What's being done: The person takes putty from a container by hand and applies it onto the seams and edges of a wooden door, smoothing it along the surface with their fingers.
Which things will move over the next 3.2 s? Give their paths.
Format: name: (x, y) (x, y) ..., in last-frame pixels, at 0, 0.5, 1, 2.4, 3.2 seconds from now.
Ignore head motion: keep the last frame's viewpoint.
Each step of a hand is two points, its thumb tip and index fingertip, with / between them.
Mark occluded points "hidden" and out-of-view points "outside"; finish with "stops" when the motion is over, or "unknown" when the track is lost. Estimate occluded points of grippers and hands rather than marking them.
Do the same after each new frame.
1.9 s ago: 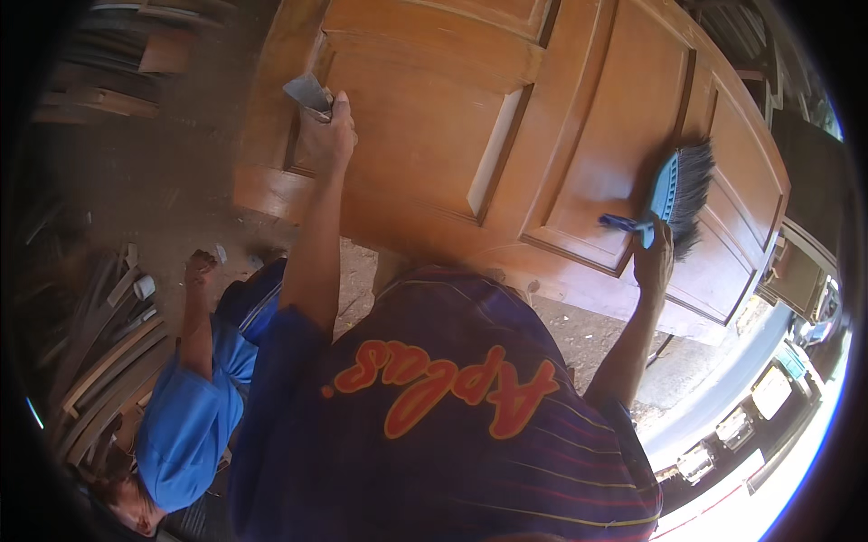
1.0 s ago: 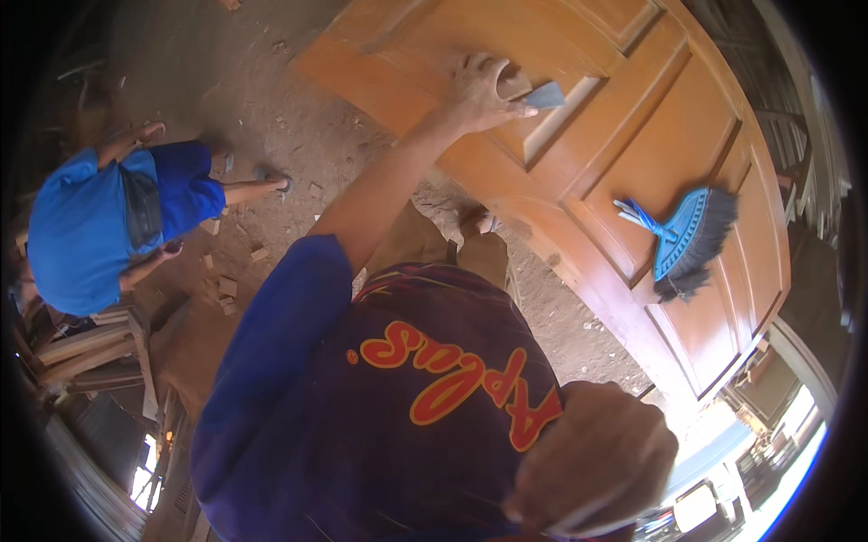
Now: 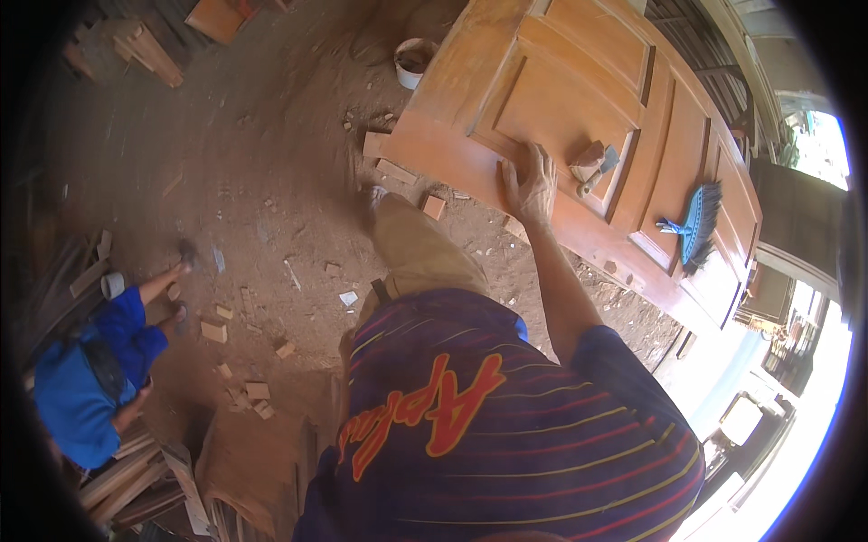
stained white plastic bucket: (416, 62) (416, 62) (416, 62) outside outside
left hand: (352, 336)/(348, 332) (280, 210)/(284, 216) (295, 138)/(295, 147) (326, 19)/(326, 25) outside
right hand: (507, 164)/(528, 143) (515, 182)/(544, 163) (543, 99)/(571, 89) (534, 88)/(565, 99) (548, 119)/(567, 120)

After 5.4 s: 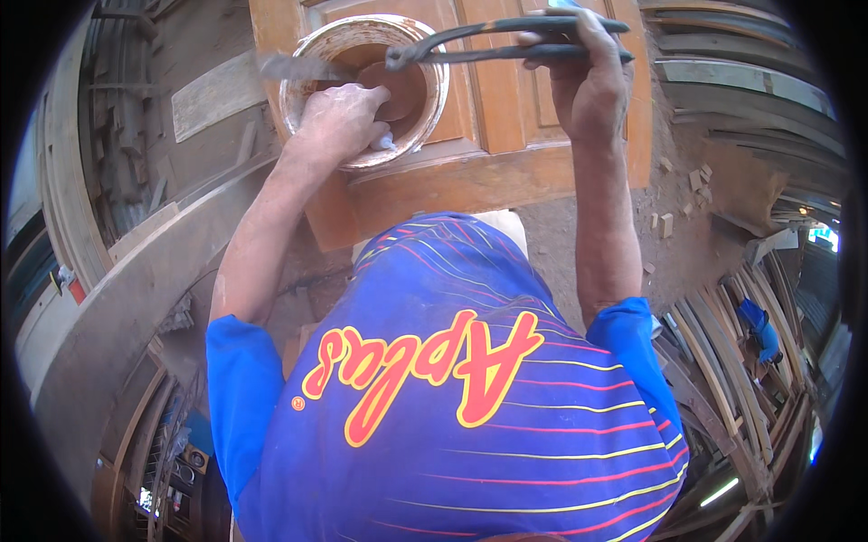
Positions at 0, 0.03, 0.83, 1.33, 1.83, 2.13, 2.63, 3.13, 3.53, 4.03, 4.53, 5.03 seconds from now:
long-handled metal pincers: (495, 42) (498, 37) (474, 49) (490, 61) stops
round tan disc: (391, 92) (389, 89) (401, 86) (366, 115) (374, 107) (366, 114) (335, 119) stops
left hand: (377, 127)/(376, 102) (378, 127)/(377, 104) (376, 107)/(374, 95) (371, 66)/(367, 55) (350, 79)/(345, 70) (352, 108)/(344, 100) (459, 203)/(454, 185) (484, 196)/(487, 155) (500, 161)/(521, 138) (513, 153)/(523, 139) (526, 157)/(534, 151) (516, 157)/(523, 149)
right hand: (575, 19)/(543, 16) (588, 23)/(556, 17) (518, 63)/(493, 74) (395, 125)/(396, 107) (367, 76)/(365, 67) (379, 83)/(376, 77) (447, 78)/(446, 79) (545, 145)/(540, 140) (541, 155)/(534, 149) (536, 150)/(533, 153) (541, 159)/(540, 161) (527, 161)/(528, 154)

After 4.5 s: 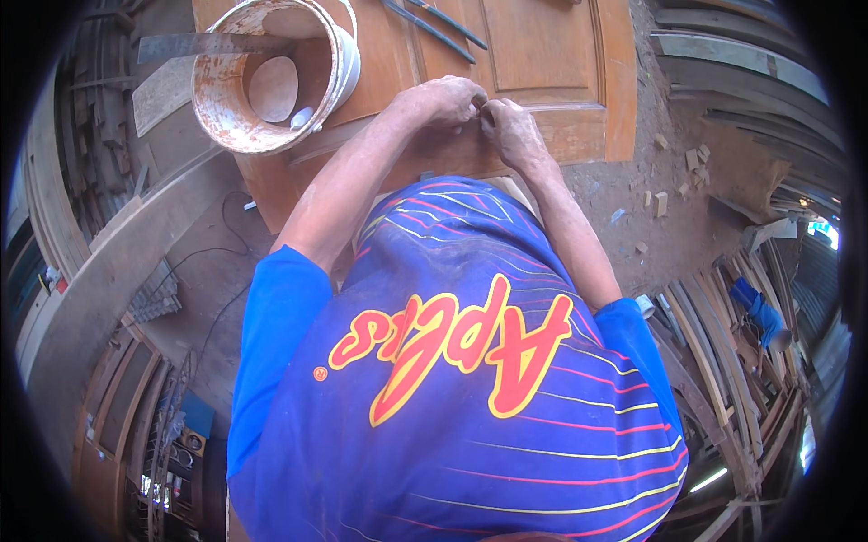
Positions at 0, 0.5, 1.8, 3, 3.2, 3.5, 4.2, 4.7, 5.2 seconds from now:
left hand: (465, 113)/(479, 108) (456, 114)/(467, 106) (457, 116)/(466, 113) (454, 112)/(467, 103) (455, 114)/(470, 104) (445, 122)/(464, 103) (434, 141)/(453, 110) stops
right hand: (485, 115)/(486, 118) (471, 118)/(473, 112) (474, 118)/(485, 119) (474, 114)/(481, 123) (479, 118)/(491, 128) (473, 130)/(491, 136) (465, 126)/(476, 132) (483, 117)/(478, 103) (483, 121)/(474, 109)

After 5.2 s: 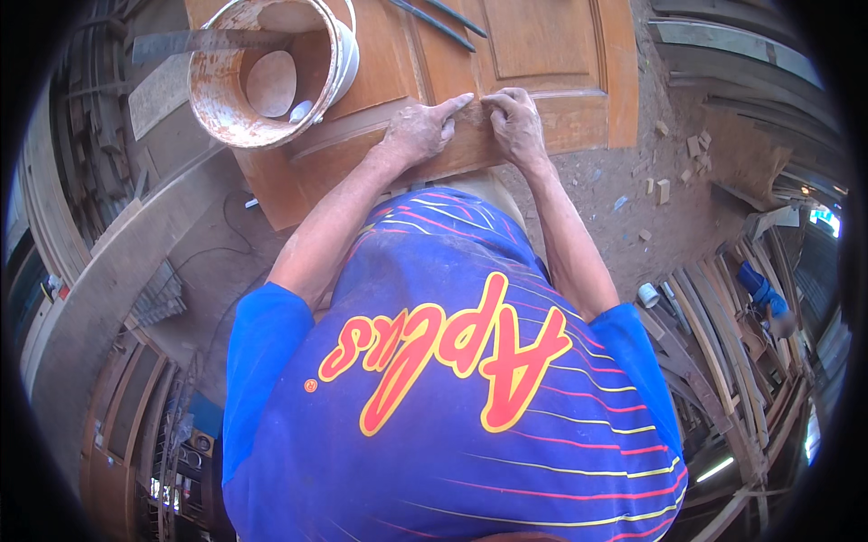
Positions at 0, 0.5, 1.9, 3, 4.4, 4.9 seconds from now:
right hand: (497, 109)/(487, 97) (495, 111)/(485, 99) (501, 131)/(507, 104) (457, 134)/(490, 110) (450, 138)/(468, 107) (456, 135)/(472, 105)

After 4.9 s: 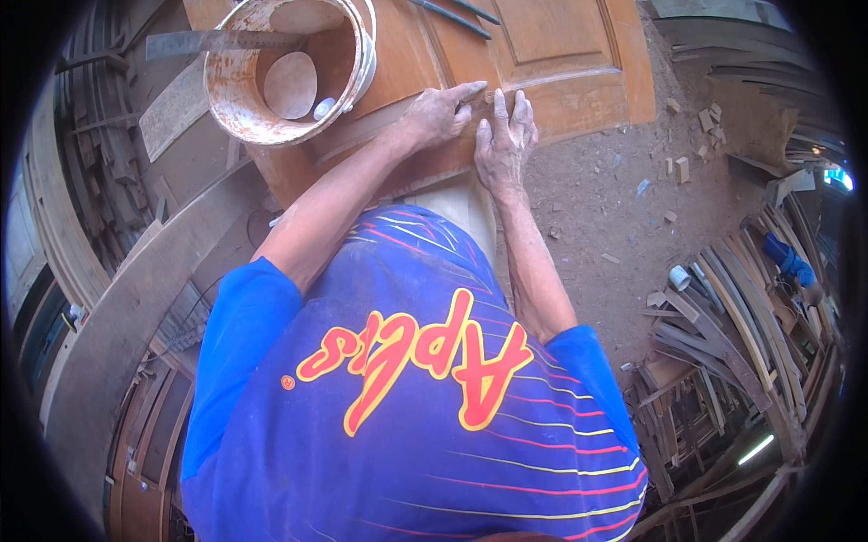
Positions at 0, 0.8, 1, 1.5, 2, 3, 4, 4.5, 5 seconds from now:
left hand: (466, 111)/(483, 82) (456, 128)/(483, 93) (460, 127)/(485, 94) (467, 128)/(486, 88) (470, 129)/(487, 90) (464, 130)/(476, 90) (463, 127)/(470, 84) (465, 125)/(472, 79) (458, 119)/(459, 69)

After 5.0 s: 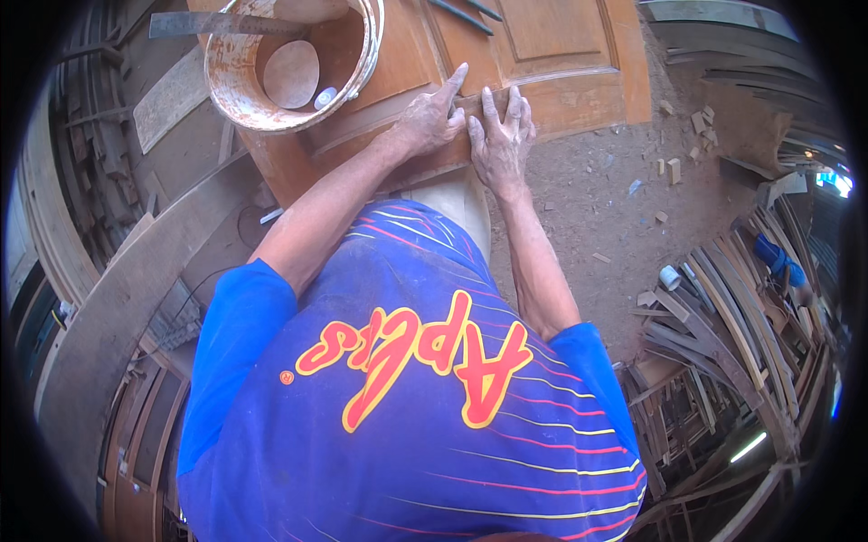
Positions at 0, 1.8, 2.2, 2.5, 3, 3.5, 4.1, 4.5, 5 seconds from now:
left hand: (458, 114)/(460, 64) (457, 114)/(478, 82) (457, 116)/(480, 86) (459, 115)/(484, 88) (458, 113)/(476, 77) (457, 112)/(474, 78) (456, 113)/(471, 78) (457, 113)/(473, 80) (458, 118)/(485, 87)

